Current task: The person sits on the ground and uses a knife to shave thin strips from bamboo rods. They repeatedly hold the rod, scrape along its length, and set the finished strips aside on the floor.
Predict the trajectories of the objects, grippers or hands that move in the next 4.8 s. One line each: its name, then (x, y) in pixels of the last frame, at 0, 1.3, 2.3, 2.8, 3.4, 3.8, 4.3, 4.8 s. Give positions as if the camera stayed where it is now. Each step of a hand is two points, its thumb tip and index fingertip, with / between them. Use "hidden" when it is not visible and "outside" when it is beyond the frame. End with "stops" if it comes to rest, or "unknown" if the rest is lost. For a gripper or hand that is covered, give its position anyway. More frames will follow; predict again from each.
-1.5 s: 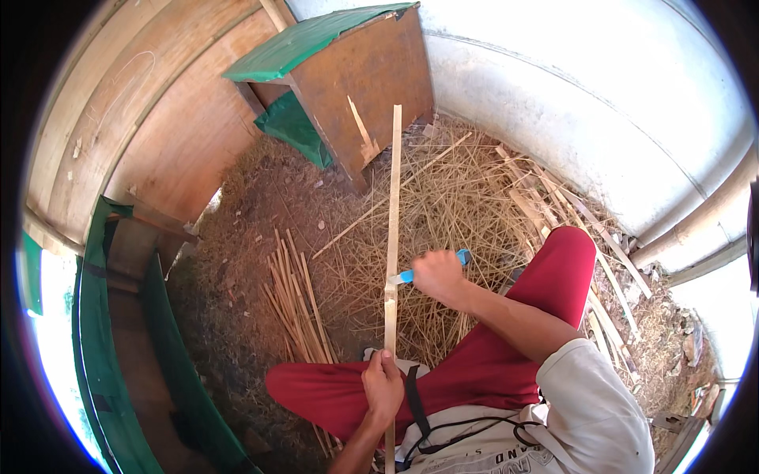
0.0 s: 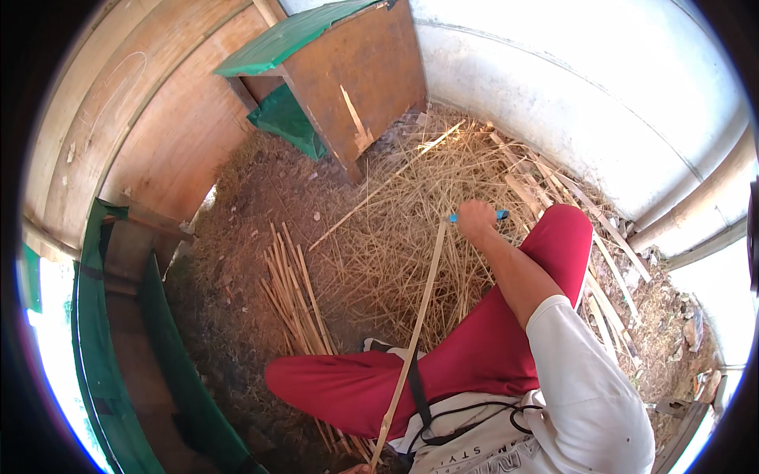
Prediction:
long flat bamboo strip: (390, 415) (374, 308) (390, 283) (393, 293) (388, 325) (389, 380) (356, 408) (353, 366)
blue utility knife: (476, 217) (425, 212) (427, 258) (430, 250) (433, 237) (458, 219) (487, 213) (423, 207)
left hand: (375, 457)/(372, 461) (364, 360)/(369, 363) (401, 339)/(388, 333) (403, 347)/(395, 354) (385, 395)/(380, 397) (382, 435)/(377, 435) (355, 455)/(350, 456) (368, 426)/(362, 429)
right hand: (467, 218)/(469, 219) (407, 216)/(420, 231) (414, 269)/(423, 265) (419, 261)/(425, 260) (423, 241)/(428, 243) (445, 221)/(450, 222) (476, 213)/(478, 213) (411, 217)/(425, 219)

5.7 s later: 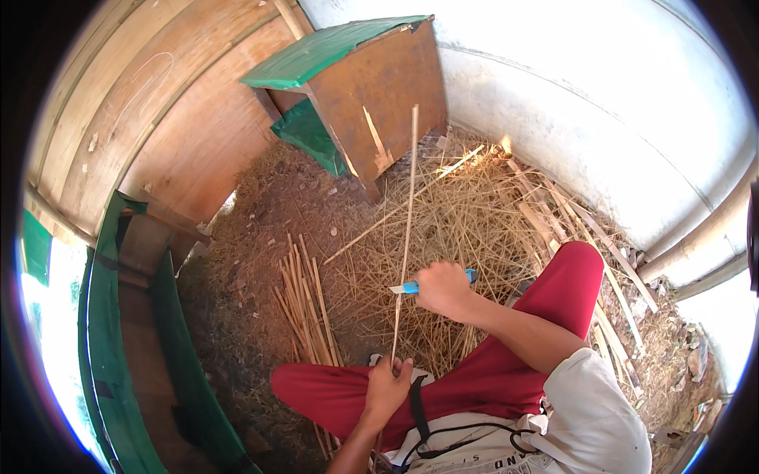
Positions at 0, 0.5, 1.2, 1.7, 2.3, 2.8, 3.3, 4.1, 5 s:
long flat bamboo strip: (398, 302) (394, 323) (390, 340) (409, 375) (382, 434) (333, 362) (358, 298) (394, 214) (441, 119)
blue utility knife: (435, 282) (434, 272) (432, 306) (465, 250) (494, 241) (455, 226) (463, 224) (479, 209) (450, 212)
left hand: (410, 361)/(400, 368) (393, 395)/(388, 395) (389, 402)/(383, 403) (398, 439)/(393, 436) (361, 471)/(355, 472) (321, 416)/(314, 416) (324, 345)/(315, 341) (313, 380)/(287, 368) (335, 357)/(317, 346)
right hand: (426, 291)/(429, 289) (425, 277)/(431, 279) (427, 315)/(431, 315) (451, 252)/(456, 254) (483, 241)/(486, 240) (454, 234)/(459, 231) (453, 228)/(438, 201) (467, 208)/(459, 197) (426, 195)/(416, 191)

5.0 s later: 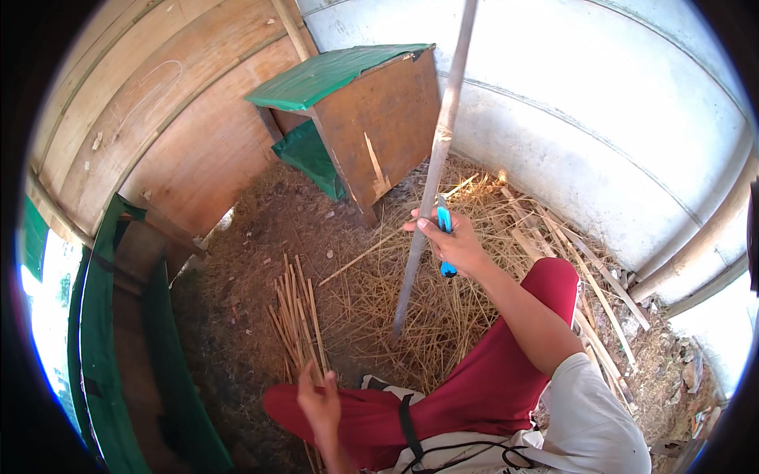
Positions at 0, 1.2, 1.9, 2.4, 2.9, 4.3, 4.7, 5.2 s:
long flat bamboo strip: (440, 148) (410, 263) (406, 266) (404, 275) (415, 258) (369, 233) (379, 223) (380, 221)
blue utility knife: (446, 237) (436, 258) (436, 263) (431, 268) (441, 260) (472, 414) stops
left hand: (331, 374)/(312, 363) (378, 392)/(361, 383) (371, 390)/(375, 390) (394, 385)/(385, 372) (406, 410)/(389, 387) (282, 77)/(286, 121) (320, 83)/(332, 101) (332, 79)/(340, 110)
right hand: (423, 220)/(414, 216) (414, 244)/(407, 244) (407, 243)/(409, 255) (406, 253)/(403, 260) (425, 241)/(422, 243) (544, 414)/(557, 413) (545, 416)/(557, 415) (551, 418)/(559, 416)

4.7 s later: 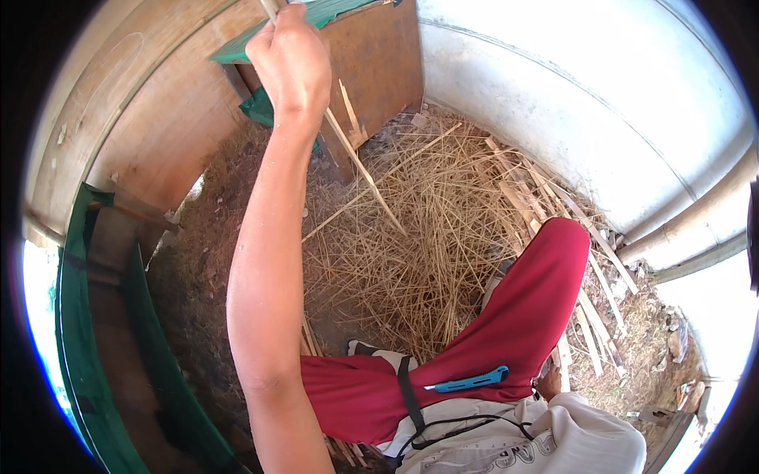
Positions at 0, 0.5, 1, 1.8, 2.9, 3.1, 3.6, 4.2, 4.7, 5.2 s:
long flat bamboo strip: (363, 172) (366, 168) (362, 177) (361, 168) (360, 158) (355, 150) (355, 154) (365, 172) (360, 165) (368, 162)
steel machete with dark handle: hidden (546, 374) (570, 363) (484, 190) (382, 176) (383, 170) (379, 165) (389, 180) (382, 172) (386, 169)
left hand: (292, 11)/(307, 30) (307, 3)/(317, 36) (292, 12)/(300, 43) (299, 16)/(309, 52) (282, 23)/(301, 50) (277, 25)/(296, 53) (279, 30)/(298, 57) (286, 25)/(301, 59) (284, 32)/(302, 60) (296, 24)/(314, 56)
right hand: (536, 378)/(547, 377) (543, 379)/(550, 378) (573, 376)/(575, 386) (495, 217)/(499, 226) (400, 208)/(408, 203) (395, 197)/(407, 196) (389, 198)/(404, 196) (401, 205)/(412, 201) (395, 200)/(406, 193) (402, 215)/(411, 210)

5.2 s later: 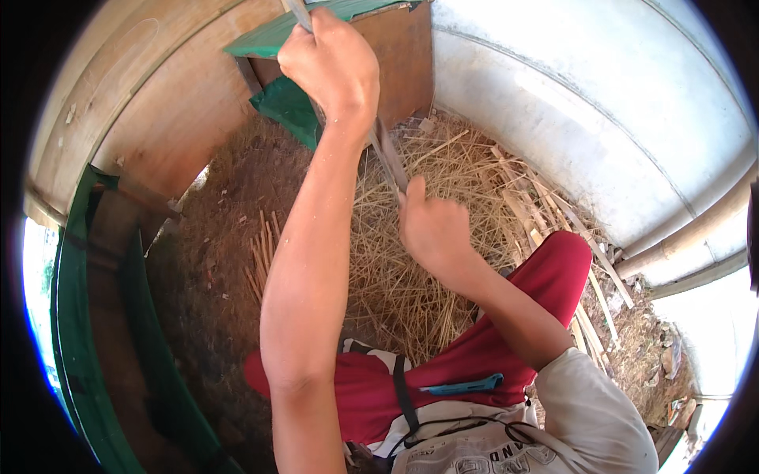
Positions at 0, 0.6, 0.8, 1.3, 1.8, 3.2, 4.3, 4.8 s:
long flat bamboo strip: (382, 160) (392, 159) (392, 155) (390, 164) (367, 146) (379, 161) (377, 168) (377, 167)
steel machete with dark handle: (396, 169) (411, 177) (410, 182) (404, 183) (385, 167) (399, 182) (400, 191) (396, 179)
left hand: (322, 21)/(337, 53) (366, 1)/(343, 39) (365, 3)/(340, 38) (343, 9)/(351, 36) (324, 16)/(327, 46) (333, 14)/(323, 50) (330, 14)/(314, 53) (330, 14)/(327, 53)
right hand: (409, 216)/(418, 211) (420, 201)/(431, 199) (418, 206)/(430, 204) (414, 216)/(425, 214) (399, 211)/(411, 209) (405, 212)/(417, 207) (410, 221)/(421, 217) (404, 232)/(415, 222)

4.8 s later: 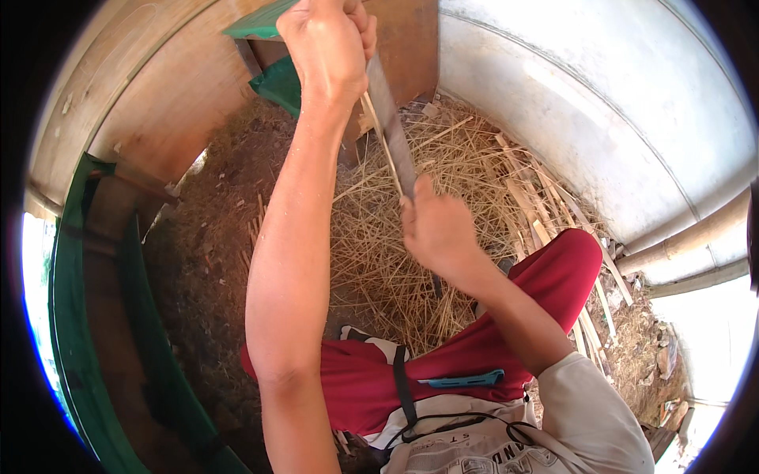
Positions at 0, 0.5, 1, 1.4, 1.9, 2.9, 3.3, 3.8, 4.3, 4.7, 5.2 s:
long flat bamboo strip: (385, 148) (384, 151) (383, 151) (378, 158) (379, 152) (262, 149) (237, 165) (322, 185) (354, 223) (341, 187) (379, 133)
steel machete with dark handle: (402, 162) (401, 201) (419, 227) (414, 227) (433, 252) (428, 257) (497, 265) (657, 280) (563, 350) (660, 265) (668, 206)
left hand: outside/(335, 25) outside/(309, 21) outside/(294, 27) stops
right hand: (408, 217)/(420, 207) (415, 239)/(422, 226) (425, 259)/(432, 246) (428, 263)/(435, 252) (445, 277)/(451, 271) (442, 274)/(444, 271) (534, 277)/(530, 274) (647, 309)/(643, 312) (558, 362)/(554, 377) (649, 284)/(637, 297) (668, 231)/(654, 233)

